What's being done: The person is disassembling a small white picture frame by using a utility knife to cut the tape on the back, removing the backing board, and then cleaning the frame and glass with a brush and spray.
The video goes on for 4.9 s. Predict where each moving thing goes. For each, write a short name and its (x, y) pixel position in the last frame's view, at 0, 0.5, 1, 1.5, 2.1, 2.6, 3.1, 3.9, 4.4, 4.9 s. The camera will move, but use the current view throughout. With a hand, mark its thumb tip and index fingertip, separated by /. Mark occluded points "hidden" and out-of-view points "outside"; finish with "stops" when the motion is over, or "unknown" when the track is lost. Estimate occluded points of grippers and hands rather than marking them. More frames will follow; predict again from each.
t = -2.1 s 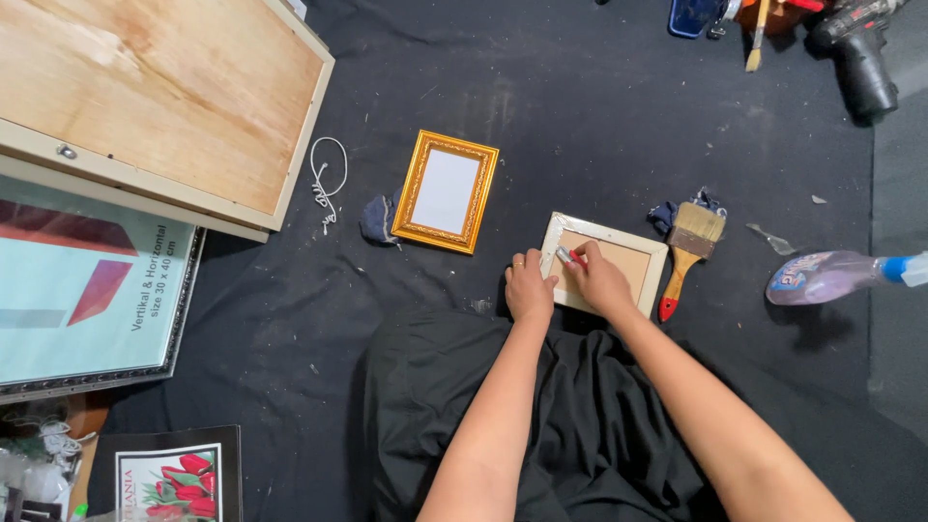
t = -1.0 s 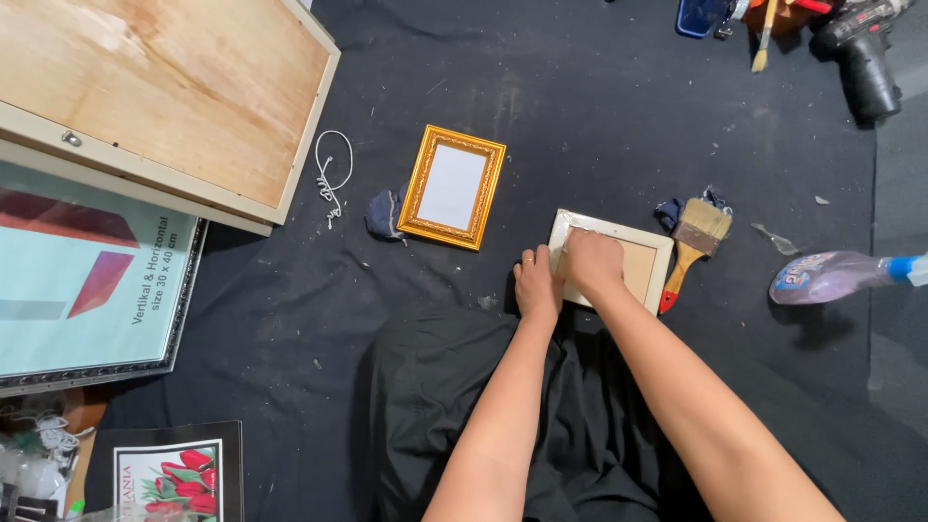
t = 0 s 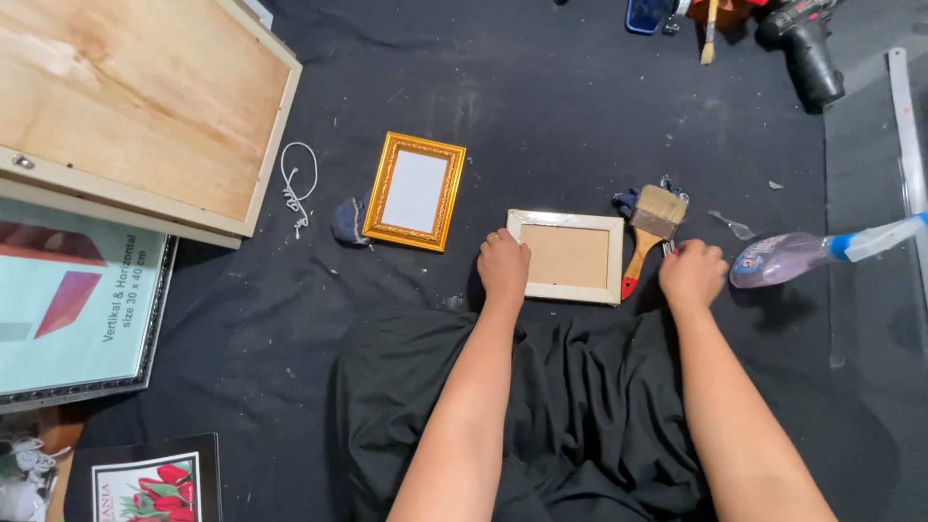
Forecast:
red utility knife: (671, 254) (678, 278) (678, 278) (674, 268) (638, 246) (630, 254) (622, 256) (609, 266) (621, 268) (622, 267)
left hand: (522, 249)/(505, 243) (517, 248)/(506, 245) (518, 246)/(505, 242) (554, 285)/(553, 270) (544, 271)/(545, 271) (547, 267)/(547, 265) (550, 272)/(550, 265) (554, 289)/(548, 263) (557, 290)/(522, 244) (557, 288)/(515, 239)
right hand: (671, 257)/(685, 250) (612, 263)/(646, 264) (612, 262)/(643, 264) (663, 292)/(709, 275) (637, 252)/(635, 249) (619, 258)/(622, 268) (615, 269)/(626, 272) (606, 283)/(616, 275) (621, 281)/(625, 271) (628, 279)/(630, 267)

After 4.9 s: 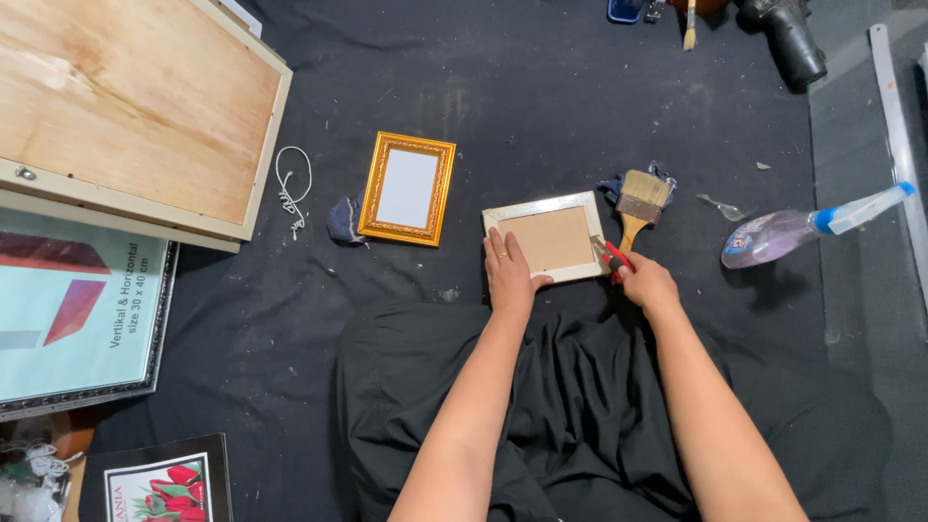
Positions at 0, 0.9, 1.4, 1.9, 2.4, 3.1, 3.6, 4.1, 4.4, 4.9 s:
small white picture frame: (544, 241) (547, 241) (549, 240) (541, 239) (543, 238) (551, 237) (550, 234) (551, 229) (551, 219) (556, 218)
brown backing board: (545, 239) (550, 238) (553, 237) (552, 236) (554, 233) (696, 192) (704, 210) stops
red utility knife: (615, 258) (619, 259) (621, 257) (616, 248) (664, 222) (662, 249) stops
wide paintbrush with red-tipped handle: (637, 216) (637, 216) (637, 216) (637, 216) (637, 216) (637, 216) (637, 216) (651, 211) (614, 213) (605, 222)
left hand: (551, 281)/(507, 234) (549, 283)/(513, 230) (549, 282)/(517, 223) (539, 283)/(534, 208) (541, 283)/(538, 209) (544, 275)/(503, 202) (508, 253)/(481, 238) (506, 250)/(492, 242) (509, 247)/(497, 240) (515, 246)/(502, 238)
right hand: (620, 269)/(622, 258) (615, 247)/(621, 261) (622, 253)/(618, 265) (620, 250)/(614, 258) (642, 233)/(662, 228) (706, 231)/(707, 233) (610, 258)/(621, 235) (634, 211)/(651, 212) (642, 216)/(641, 211) (613, 226)/(613, 220)

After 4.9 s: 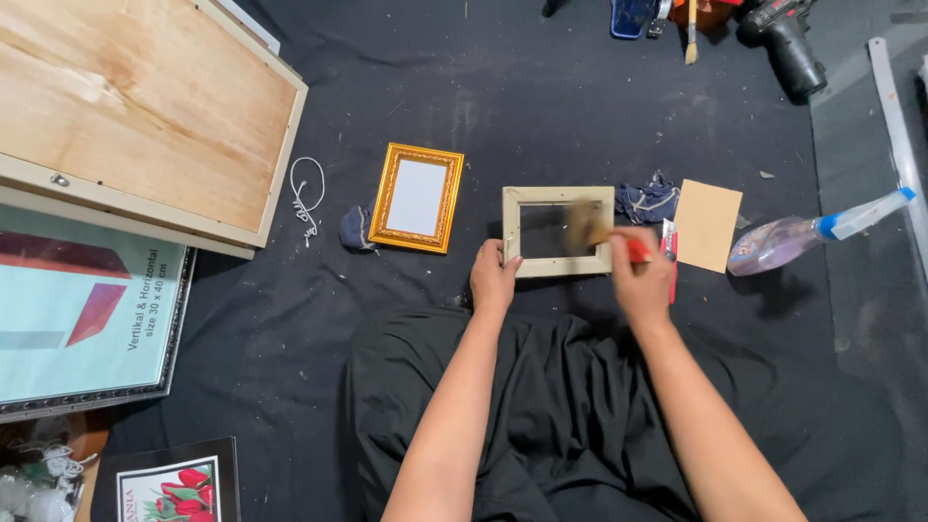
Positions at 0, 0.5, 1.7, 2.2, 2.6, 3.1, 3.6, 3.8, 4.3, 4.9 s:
wide paintbrush with red-tipped handle: (606, 235) (578, 229) (616, 223) (619, 226) (619, 254) (562, 262) (598, 252) (560, 261) (561, 236) (548, 214)
right hand: (614, 240)/(614, 234) (584, 244)/(582, 233) (617, 237)/(621, 227) (626, 245)/(627, 232) (633, 249)/(633, 254) (585, 258)/(578, 256) (622, 249)/(615, 248) (581, 254)/(574, 252) (578, 237)/(574, 233) (563, 217)/(559, 210)

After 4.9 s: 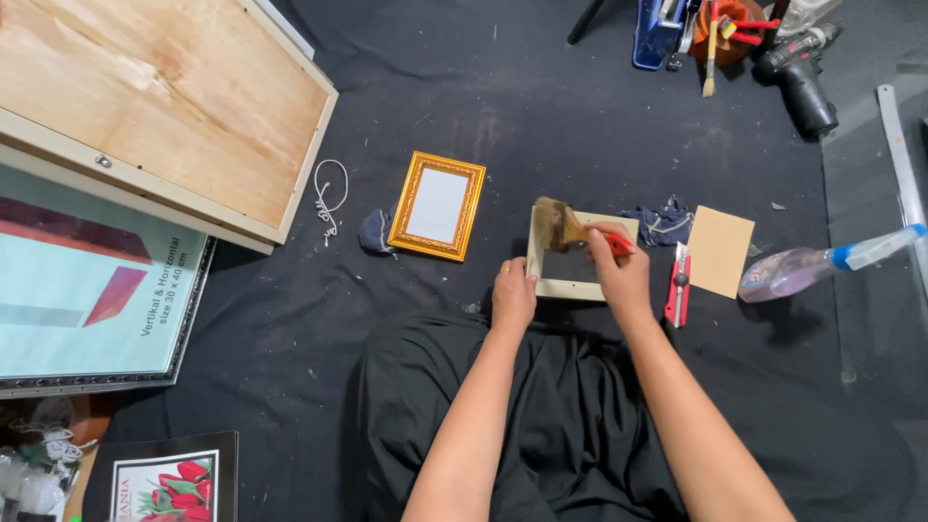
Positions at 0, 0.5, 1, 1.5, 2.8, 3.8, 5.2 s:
wide paintbrush with red-tipped handle: (576, 232) (712, 236) (675, 233) (645, 245) (645, 272) (671, 243) (662, 239)
left hand: (532, 277)/(525, 264) (526, 273)/(518, 261) (518, 274)/(508, 264) (521, 276)/(513, 268) (523, 271)/(515, 270) (522, 278)/(506, 272) (510, 259)/(513, 262)
right hand: (591, 235)/(587, 229) (683, 249)/(689, 238) (662, 248)/(667, 239) (661, 252)/(660, 241) (652, 272)/(650, 270) (669, 275)/(667, 263) (646, 271)/(657, 250)

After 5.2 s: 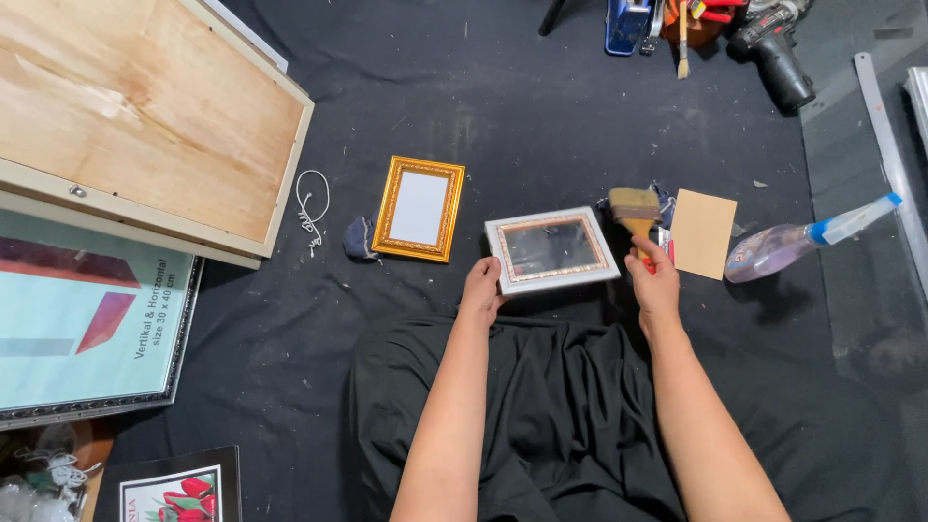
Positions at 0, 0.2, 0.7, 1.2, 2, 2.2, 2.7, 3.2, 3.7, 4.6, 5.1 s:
small white picture frame: (551, 251) (539, 234) (540, 251) (546, 255) (569, 260) (562, 259) (549, 253) (528, 251) (548, 261) stops
wide paintbrush with red-tipped handle: (639, 225) (644, 242) (580, 282) (639, 252) (581, 241) (662, 244) (671, 249) (597, 262) (615, 250) (522, 284) (650, 256)
left hand: (494, 255)/(499, 257) (486, 250)/(488, 250) (499, 257)/(498, 255) (500, 258)/(503, 256) (514, 263)/(516, 259) (512, 264)/(514, 258) (498, 259)/(501, 256) (479, 260)/(483, 260) (500, 265)/(499, 260) (462, 243)/(495, 253) (504, 268)/(496, 257)
right hand: (626, 257)/(636, 236) (641, 244)/(662, 237) (626, 248)/(611, 273) (679, 237)/(663, 249) (624, 238)/(609, 232) (679, 232)/(667, 248) (689, 236)/(679, 243) (603, 265)/(603, 259) (618, 240)/(624, 245) (525, 272)/(536, 288) (658, 245)/(655, 256)

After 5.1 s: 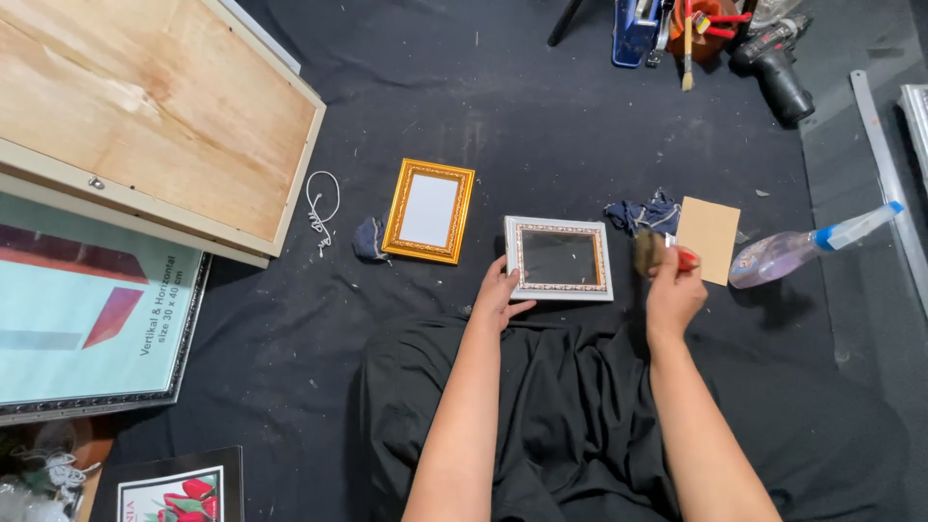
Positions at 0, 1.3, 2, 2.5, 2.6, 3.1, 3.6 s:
wide paintbrush with red-tipped handle: (661, 257) (636, 237) stops
clear spray bottle with blue nozzle: (800, 246) (793, 260) (633, 282) (620, 293) (628, 292) (640, 285) (753, 269)
left hand: (516, 267)/(508, 257) (494, 266)/(498, 260) stops
right hand: (670, 245)/(667, 256) (792, 246)/(883, 263) (609, 265)/(616, 258) (577, 282)/(586, 271) (585, 277)/(593, 270) (597, 268)/(607, 258) (759, 231)/(789, 215)

